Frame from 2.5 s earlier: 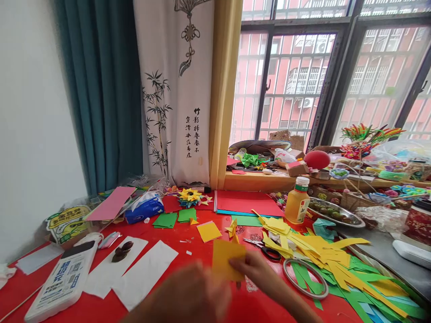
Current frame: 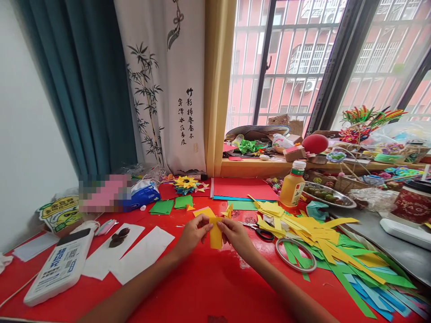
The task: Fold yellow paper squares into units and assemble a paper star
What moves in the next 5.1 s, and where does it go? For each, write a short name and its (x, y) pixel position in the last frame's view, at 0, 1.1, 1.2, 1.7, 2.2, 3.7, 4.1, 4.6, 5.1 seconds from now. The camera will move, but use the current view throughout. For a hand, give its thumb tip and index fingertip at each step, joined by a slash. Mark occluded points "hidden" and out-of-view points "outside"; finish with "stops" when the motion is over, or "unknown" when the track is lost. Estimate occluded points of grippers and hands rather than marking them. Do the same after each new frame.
yellow paper square: (215, 233) (219, 242) (220, 243) (226, 229) (222, 228) (218, 235) stops
left hand: (213, 223)/(212, 226) (218, 232)/(213, 237) (218, 233)/(214, 238) (218, 233)/(214, 238) (220, 241)/(223, 226) (208, 235)/(216, 228) (210, 235)/(217, 229) (214, 227)/(218, 229) (213, 227)/(215, 221)
right hand: (219, 222)/(218, 232) (217, 226)/(219, 233) (217, 227)/(219, 233) (232, 212)/(233, 219) (227, 217)/(222, 220) (222, 222)/(217, 226) (221, 223)/(215, 225) (218, 227)/(216, 229) (216, 232)/(215, 235)

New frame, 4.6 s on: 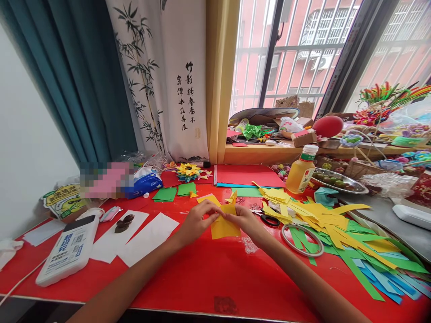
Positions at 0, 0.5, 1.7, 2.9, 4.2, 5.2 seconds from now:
yellow paper square: (225, 223) (224, 223) (220, 221) (220, 227) (220, 228) (222, 204)
left hand: (219, 214)/(223, 215) (218, 213)/(219, 207) (214, 208)/(212, 203) (216, 209)/(217, 206) (217, 213)/(217, 218) (211, 206)/(209, 205)
right hand: (224, 213)/(221, 216) (221, 218)/(220, 221) (225, 213)/(217, 210) (223, 212)/(216, 212) (221, 218)/(221, 224) unknown

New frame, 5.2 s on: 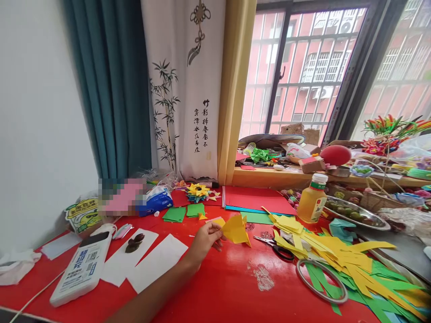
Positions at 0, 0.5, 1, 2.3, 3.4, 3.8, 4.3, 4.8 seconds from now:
yellow paper square: (234, 230) (235, 229) (227, 216) (229, 230) (229, 231) (230, 232) (232, 233) (225, 228)
left hand: (224, 231)/(221, 230) (224, 230)/(222, 231) (216, 223)/(216, 223) (226, 232)/(226, 234) (227, 235)/(227, 236) (228, 237)/(229, 239) (227, 236)/(229, 235) (222, 231)/(220, 216)

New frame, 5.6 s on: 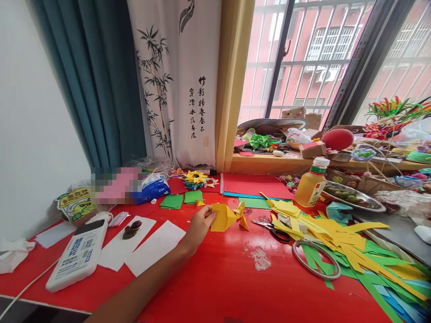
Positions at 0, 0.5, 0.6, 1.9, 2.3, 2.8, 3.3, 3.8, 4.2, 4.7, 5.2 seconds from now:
yellow paper square: (222, 217) (223, 220) (221, 217) (232, 235) (233, 236) (234, 236) (234, 237) (234, 236) (234, 236) (234, 240) (230, 243)
left hand: (219, 211)/(220, 209) (217, 212)/(218, 209) (216, 212)/(216, 208) (224, 232)/(230, 227) (224, 236)/(231, 232) (225, 235)/(232, 231) (227, 237)/(234, 233) (227, 237)/(234, 233) (226, 237)/(233, 235) (229, 223)/(229, 225) (230, 225)/(228, 231)

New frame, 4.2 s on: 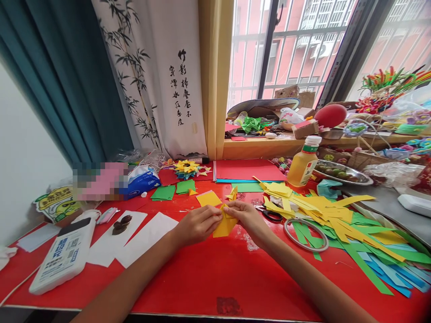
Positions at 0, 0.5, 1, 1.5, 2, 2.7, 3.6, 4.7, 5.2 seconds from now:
yellow paper square: (224, 223) (224, 226) (221, 229) (225, 219) (221, 211) (224, 218) (223, 213) (222, 211) (225, 214)
left hand: (217, 224)/(224, 221) (219, 209)/(219, 212) (220, 212)/(219, 218) (218, 210)/(217, 217) (213, 204)/(213, 210) (219, 209)/(217, 211) (215, 206)/(214, 206) (216, 207)/(219, 204) (215, 208)/(221, 204)
right hand: (227, 208)/(224, 211) (224, 210)/(224, 212) (223, 213)/(224, 223) (229, 204)/(227, 213) (228, 206)/(227, 212) (228, 209)/(229, 216) (226, 211)/(224, 218) (229, 207)/(225, 210) (233, 205)/(225, 203)

